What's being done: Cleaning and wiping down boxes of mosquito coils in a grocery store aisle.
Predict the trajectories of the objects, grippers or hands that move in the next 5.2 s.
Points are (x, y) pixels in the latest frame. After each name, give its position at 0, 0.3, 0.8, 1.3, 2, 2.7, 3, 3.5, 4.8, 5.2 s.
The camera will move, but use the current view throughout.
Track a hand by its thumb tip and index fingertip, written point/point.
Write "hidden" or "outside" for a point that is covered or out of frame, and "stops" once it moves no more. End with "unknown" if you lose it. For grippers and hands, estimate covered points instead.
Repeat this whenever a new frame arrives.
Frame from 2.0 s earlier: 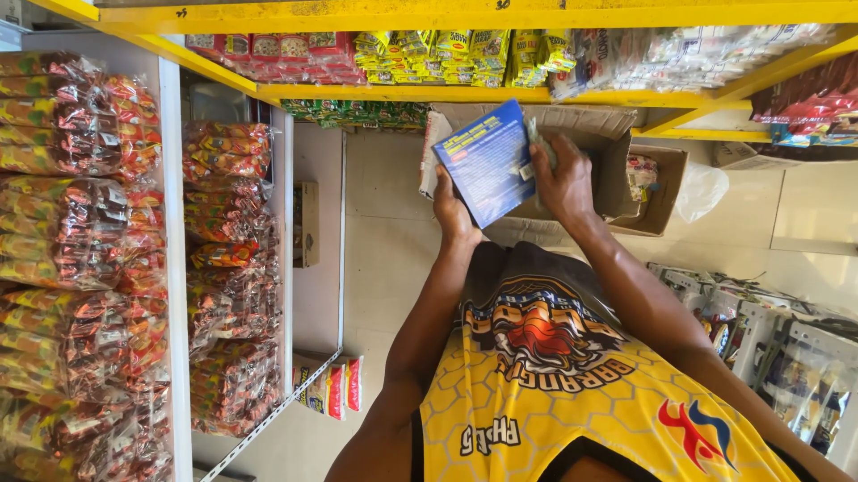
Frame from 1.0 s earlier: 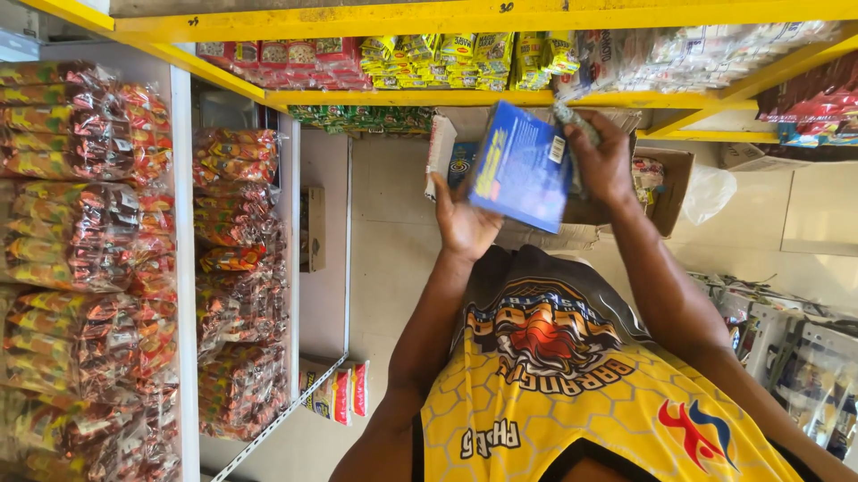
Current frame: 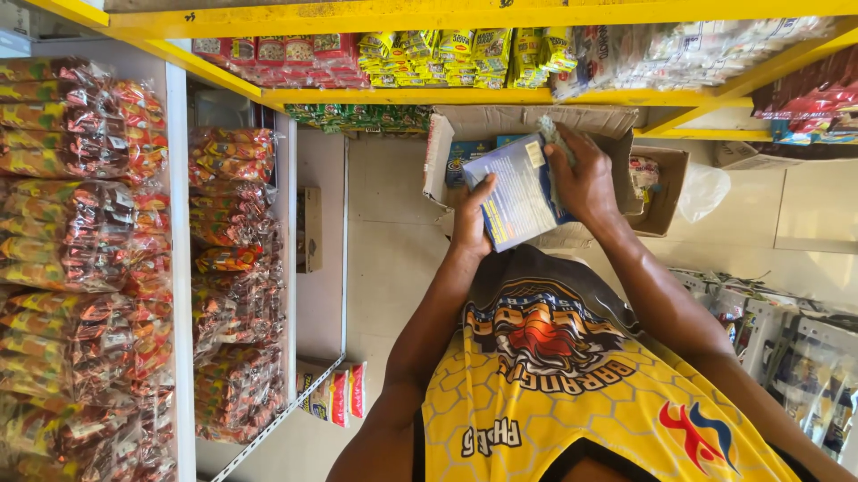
blue mosquito coil box: (516, 191) (473, 154) (522, 174) (495, 153) (521, 169) (522, 160) (507, 167) (516, 168) (515, 159) (521, 162)
small grey-green wiping cloth: (552, 137) (545, 166) (568, 130) (550, 148) (530, 141) (501, 156) (533, 138) (512, 141) (486, 171) (505, 149)
left hand: (494, 179)/(491, 172) (437, 163)/(446, 157) (485, 188)/(490, 163) (465, 171)/(464, 155) (476, 177)/(495, 168) (476, 174)/(496, 166) (469, 181)/(489, 166) (477, 184)/(494, 172) (467, 182)/(486, 174) (464, 173)/(489, 166)
right hand: (547, 148)/(551, 129) (538, 176)/(539, 159) (561, 132)/(566, 109) (551, 164)/(555, 133) (508, 181)/(513, 132) (506, 193)/(492, 158) (535, 167)/(521, 128) (505, 172)/(497, 135) (489, 204)/(473, 176) (503, 182)/(494, 148)

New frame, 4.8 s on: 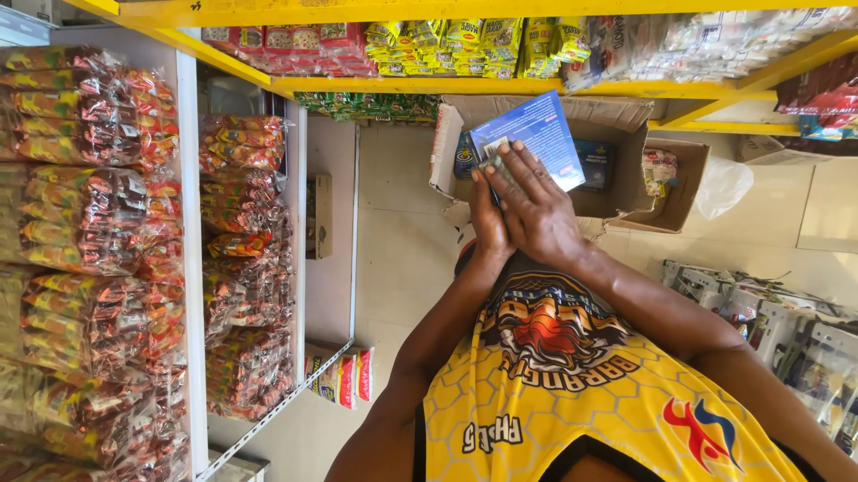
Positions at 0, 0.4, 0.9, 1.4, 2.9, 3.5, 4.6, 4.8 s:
blue mosquito coil box: (527, 151) (533, 155) (536, 158) (527, 168) (539, 170) (537, 167) (540, 162) (525, 172)
small grey-green wiping cloth: (496, 163) (517, 141) (504, 160) (517, 141) (529, 142) (503, 163) (505, 149) (557, 114)
left hand: (477, 174)/(497, 166) (474, 165)/(500, 158) (479, 177)/(501, 170) (474, 175)/(498, 168) (479, 176)/(505, 170) (480, 176)/(501, 172) (491, 182)/(514, 184) (482, 190)/(509, 173)
right hand: (498, 197)/(483, 168) (513, 175)/(505, 140) (498, 197)/(493, 159) (508, 171)/(500, 137) (507, 180)/(508, 136) (497, 199)/(492, 163) (503, 184)/(495, 153) (548, 142)/(543, 105)

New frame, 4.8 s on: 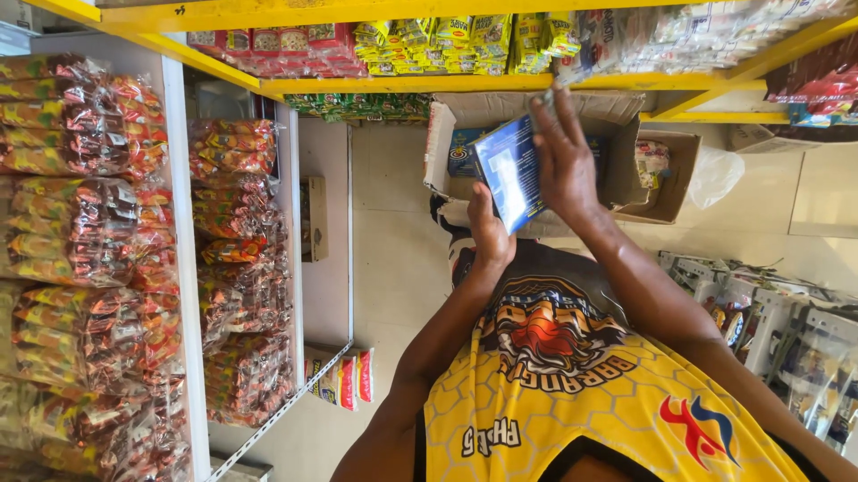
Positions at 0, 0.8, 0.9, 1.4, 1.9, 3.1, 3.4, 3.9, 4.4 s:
blue mosquito coil box: (516, 169) (493, 139) (490, 132) (483, 127) (499, 142) (487, 155) (489, 154) (517, 162) (531, 200)
small grey-green wiping cloth: (547, 110) (490, 162) (482, 176) (475, 177) (484, 159) (537, 134) (543, 138) (475, 164) (539, 152)
left hand: (474, 189)/(500, 170) (445, 164)/(468, 153) (441, 162)/(462, 152) (437, 159)/(454, 146) (449, 160)/(473, 150) (431, 168)/(454, 152) (435, 166)/(457, 148) (469, 169)/(495, 166) (494, 177)/(504, 188)
right hand: (539, 138)/(532, 101) (497, 197)/(486, 169) (489, 206)/(474, 184) (487, 202)/(466, 183) (489, 188)/(473, 162) (532, 152)/(534, 118) (536, 158)/(538, 121) (476, 198)/(463, 167) (526, 188)/(524, 145)

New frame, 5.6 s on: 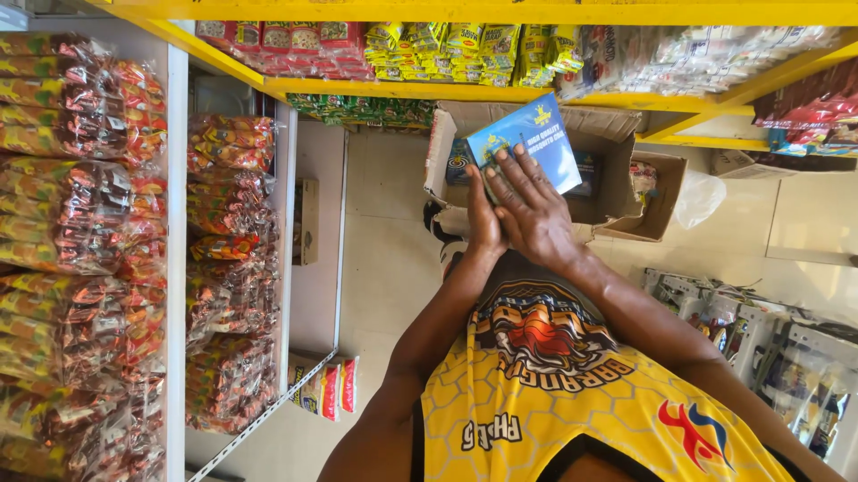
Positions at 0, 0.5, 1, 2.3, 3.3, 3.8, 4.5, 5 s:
blue mosquito coil box: (523, 154) (536, 173) (511, 161) (538, 171) (526, 180) (523, 156) (515, 179) (537, 173)
small grey-green wiping cloth: (495, 169) (492, 159) (545, 153) (511, 162) (565, 129) (495, 186) (549, 121) (521, 135)
left hand: (466, 164)/(498, 154) (478, 180)/(509, 184) (460, 170)/(482, 154) (486, 160)/(519, 168) (479, 175)/(507, 169) (463, 159)/(489, 154) (468, 179)/(499, 162) (477, 178)/(508, 171)
right hand: (491, 207)/(484, 170) (491, 187)/(481, 151) (538, 178)/(538, 142) (512, 195)/(505, 164) (556, 141)/(563, 103) (496, 209)/(487, 181) (542, 144)/(546, 102) (513, 163)/(511, 125)

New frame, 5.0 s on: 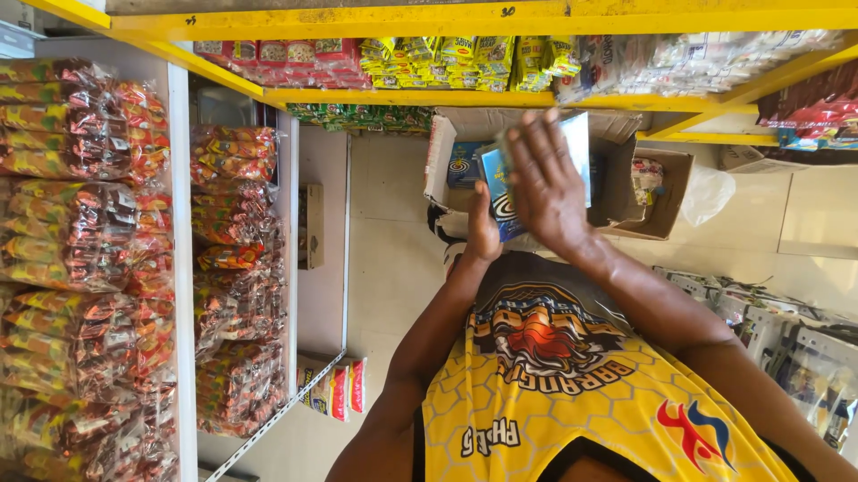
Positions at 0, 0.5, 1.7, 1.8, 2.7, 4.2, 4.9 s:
blue mosquito coil box: (535, 177) (488, 160) (485, 153) (487, 164) (505, 177) (502, 177) (532, 195)
small grey-green wiping cloth: (516, 142) (518, 142) (500, 162) (514, 137) hidden (542, 135) (554, 134)
left hand: (474, 183)/(506, 175) (432, 173)/(461, 152) (429, 171)/(455, 151) (445, 173)/(476, 157) (462, 174)/(491, 164) (448, 180)/(473, 164) (477, 181)/(506, 177)
right hand: (509, 170)/(506, 132) (522, 170)/(514, 140) (504, 189)/(488, 163) (518, 158)/(510, 124) (525, 147)/(522, 109) (540, 152)/(548, 110) (549, 142)/(546, 119)

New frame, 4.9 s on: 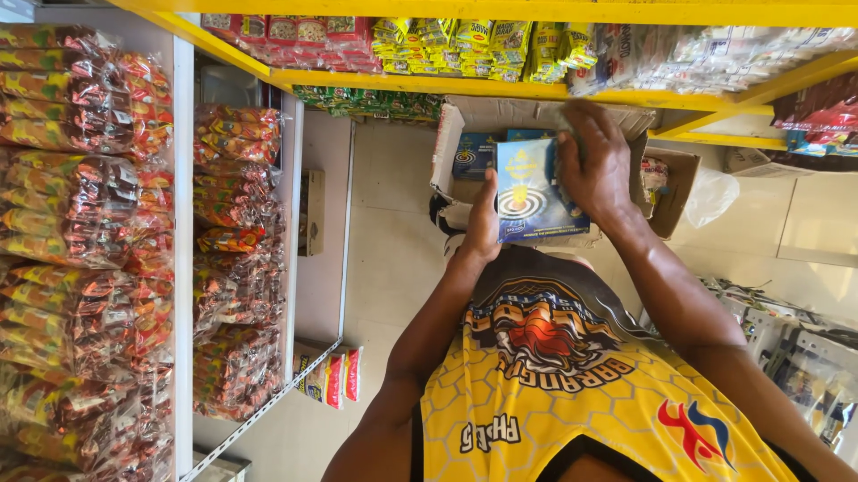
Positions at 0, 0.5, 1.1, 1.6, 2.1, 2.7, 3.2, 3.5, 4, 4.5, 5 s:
blue mosquito coil box: (540, 189) (559, 205) (563, 209) (557, 197) (548, 191) (500, 167) (528, 158) (514, 169) (508, 171) (526, 170) (515, 159)
small grey-green wiping cloth: (567, 126) (515, 149) (522, 154) (499, 217) (510, 223) (565, 191) (496, 181) (535, 140) (525, 149) (499, 165) (517, 156)
left hand: (486, 172)/(514, 169) (510, 181)/(535, 185) (500, 163)/(538, 170) (470, 166)/(524, 180) (487, 141)/(523, 177) (437, 153)/(478, 153) (459, 164)/(501, 155) (455, 170)/(491, 153) (458, 168)/(485, 152) (459, 167)/(493, 155) (455, 157)/(494, 144)
right hand: (562, 134)/(560, 110) (520, 158)/(519, 141) (528, 163)/(523, 148) (502, 229)/(498, 221) (513, 248)/(492, 245) (581, 199)/(556, 195) (498, 216)/(484, 175) (522, 175)/(526, 129) (533, 173)/(522, 136) (505, 191)/(501, 156) (514, 178)/(525, 137)

